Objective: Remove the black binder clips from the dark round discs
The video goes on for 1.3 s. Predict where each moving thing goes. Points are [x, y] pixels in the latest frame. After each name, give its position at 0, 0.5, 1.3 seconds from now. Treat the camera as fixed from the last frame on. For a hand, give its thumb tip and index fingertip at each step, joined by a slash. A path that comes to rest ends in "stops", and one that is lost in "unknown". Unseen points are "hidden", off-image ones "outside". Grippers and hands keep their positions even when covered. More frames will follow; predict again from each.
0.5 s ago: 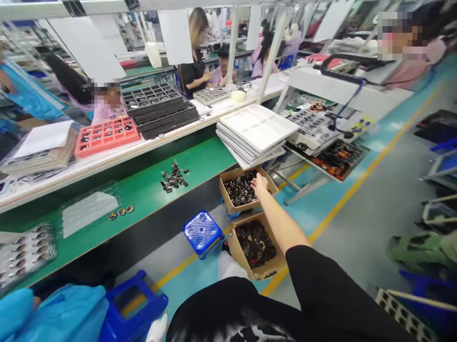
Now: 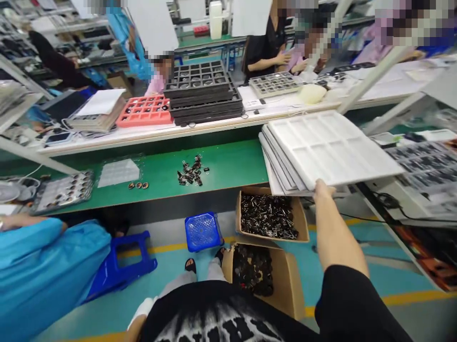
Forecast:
empty white foam compartment tray: [331, 146] [347, 188] [252, 160]
right hand: [324, 177]/[319, 175] [298, 245]/[313, 242] [235, 203]/[249, 209]

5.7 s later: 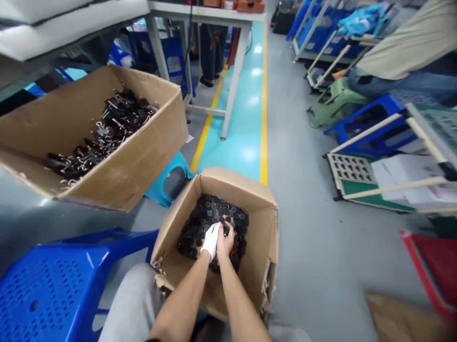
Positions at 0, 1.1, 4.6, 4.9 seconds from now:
handful of dark round discs: hidden hidden [215, 241] [220, 227]

